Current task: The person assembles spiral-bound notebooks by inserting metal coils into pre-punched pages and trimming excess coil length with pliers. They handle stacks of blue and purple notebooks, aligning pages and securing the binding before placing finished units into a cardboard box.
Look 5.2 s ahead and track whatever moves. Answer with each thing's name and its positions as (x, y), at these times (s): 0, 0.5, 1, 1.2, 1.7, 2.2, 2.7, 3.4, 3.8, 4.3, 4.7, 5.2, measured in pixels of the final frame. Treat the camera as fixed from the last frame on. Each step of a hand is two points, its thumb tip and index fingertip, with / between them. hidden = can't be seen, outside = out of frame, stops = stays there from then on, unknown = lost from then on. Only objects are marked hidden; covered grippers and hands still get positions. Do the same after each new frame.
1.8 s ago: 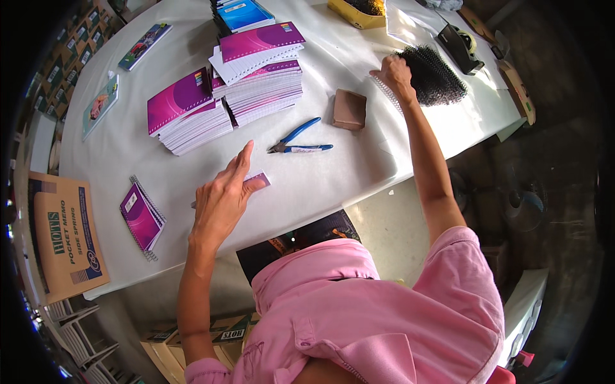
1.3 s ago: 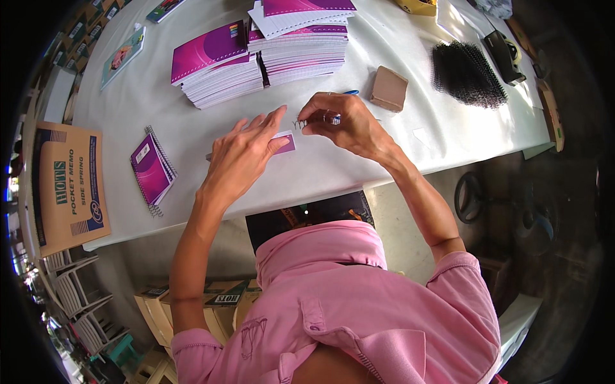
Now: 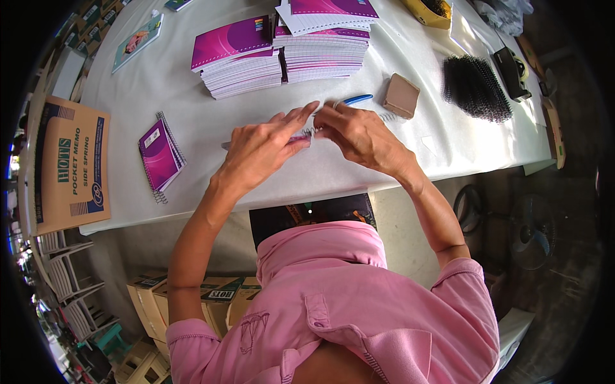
purple pocket notebook: (279, 143) (281, 166) (273, 161) (276, 156) (276, 151) (272, 150) (271, 152) (261, 111) (262, 109) (151, 151) stops
metal spiral coil: (351, 124) (341, 168) (331, 157) (331, 155) (309, 142) (284, 143) (277, 140) (265, 108) (266, 108) (162, 140) stops
purple pocket notebook: (231, 42) (231, 42) (231, 42) (231, 42) (231, 42) (231, 42) (231, 42) (231, 42) (231, 42) (231, 42) (240, 39) (231, 64)
blue-handled pliers: (346, 104) (346, 104) (346, 104) (346, 104) (346, 104) (346, 104) (346, 104) (283, 151) (284, 159) (325, 114) (331, 114) (331, 114)
small brown block: (402, 96) (402, 93) (323, 136) (315, 131) (291, 125) (280, 122) (360, 95) (400, 94) stops
left hand: (309, 140)/(312, 106) (307, 176)/(324, 137) (293, 169)/(289, 122) (290, 163)/(285, 115) (272, 158)/(264, 105) (263, 149)/(224, 95) (248, 144)/(249, 111) (261, 142)/(250, 99) (254, 145)/(250, 101) (182, 166)/(160, 135) (261, 63)/(248, 24) (214, 79)/(244, 49)
right hand: (320, 139)/(328, 127) (394, 113)/(393, 93) (332, 142)/(312, 135) (328, 131)/(306, 127) (307, 116)/(287, 120) (275, 128)/(277, 121) (353, 110)/(349, 96) (289, 167)/(285, 138) (286, 164)/(284, 155) (325, 123)/(326, 105) (274, 120)/(269, 107) (310, 89)/(303, 83)

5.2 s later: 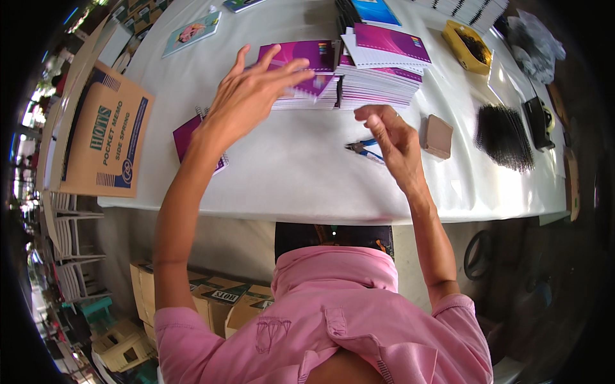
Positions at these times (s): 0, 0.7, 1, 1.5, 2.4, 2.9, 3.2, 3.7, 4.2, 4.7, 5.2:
purple pocket notebook: (293, 80) (332, 163) (347, 165) (341, 169) (337, 165) (337, 163) (336, 163) (335, 166) (323, 181) (334, 164) (338, 156)
metal spiral coil: hidden hidden hidden (482, 126) (392, 162) (394, 154) (392, 161) (398, 165) (373, 200) (386, 172) (373, 162)
small brown block: (437, 136) (437, 136) (437, 136) (437, 136) (437, 136) (437, 136) (437, 136) (437, 136) (427, 133) (375, 153) (357, 138)
left hand: (276, 90)/(310, 69) (320, 173)/(287, 123) (356, 172)/(364, 126) (351, 178)/(366, 147) (352, 170)/(362, 139) (353, 169)/(361, 137) (353, 169)/(361, 137) (360, 175)/(375, 143) (344, 194)/(358, 153) (342, 174)/(342, 132) (335, 163)/(338, 116)
right hand: (366, 121)/(358, 113) (348, 172)/(351, 160) (368, 173)/(367, 152) (486, 113)/(485, 113) (386, 166)/(379, 157) (390, 156)/(383, 148) (387, 165)/(380, 156) (379, 173)/(381, 161) (420, 150)/(412, 129) (391, 155)/(370, 149) (360, 143)/(357, 137)

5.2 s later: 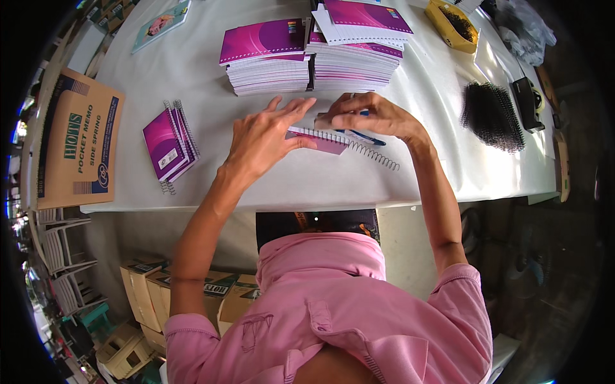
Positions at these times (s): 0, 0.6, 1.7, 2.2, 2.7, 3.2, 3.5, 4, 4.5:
purple pocket notebook: (312, 141) (309, 138) (292, 127) (291, 109) (259, 114) (151, 129) (143, 123) (167, 138) (159, 143)
metal spiral coil: (351, 145) (326, 135) (296, 116) (294, 109) (267, 114) (155, 118) (128, 138) (183, 126) (173, 131)
purple pocket notebook: (262, 40) (262, 40) (262, 40) (262, 40) (262, 40) (262, 40) (262, 40) (260, 37) (245, 45)
blue-handled pliers: (356, 130) (356, 130) (355, 119) (313, 152) (338, 134) stops
small brown block: (332, 121) (318, 117) (395, 117) stops
left hand: (309, 148)/(310, 98) (302, 137)/(271, 80) (279, 141)/(272, 112) (283, 135)/(278, 98) (254, 140)/(254, 101) (125, 164)/(135, 112) (124, 116)/(120, 92) (162, 132)/(144, 118) (263, 113)/(221, 79)
right hand: (335, 126)/(333, 119) (325, 112)/(319, 113) (349, 133)/(345, 108) (304, 166)/(295, 141) (333, 143)/(325, 129) (291, 149)/(291, 96) (173, 137)/(147, 128) (273, 59)/(261, 41) (271, 62)/(254, 45)

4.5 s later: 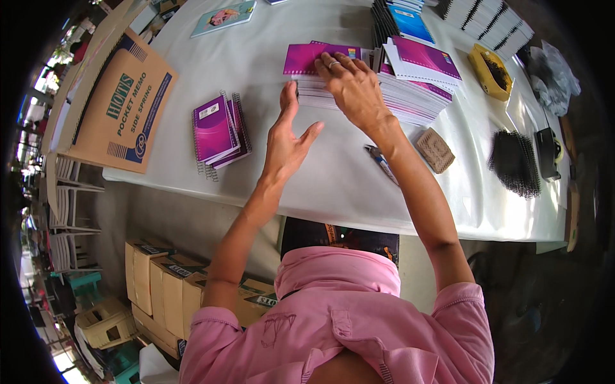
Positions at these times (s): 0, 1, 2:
purple pocket notebook: (317, 60) (348, 123) (355, 187)
left hand: (324, 125)/(290, 84) (348, 164)/(336, 123) (351, 190)/(323, 127)
right hand: (337, 81)/(326, 62) (361, 137)/(352, 129) (357, 200)/(371, 185)

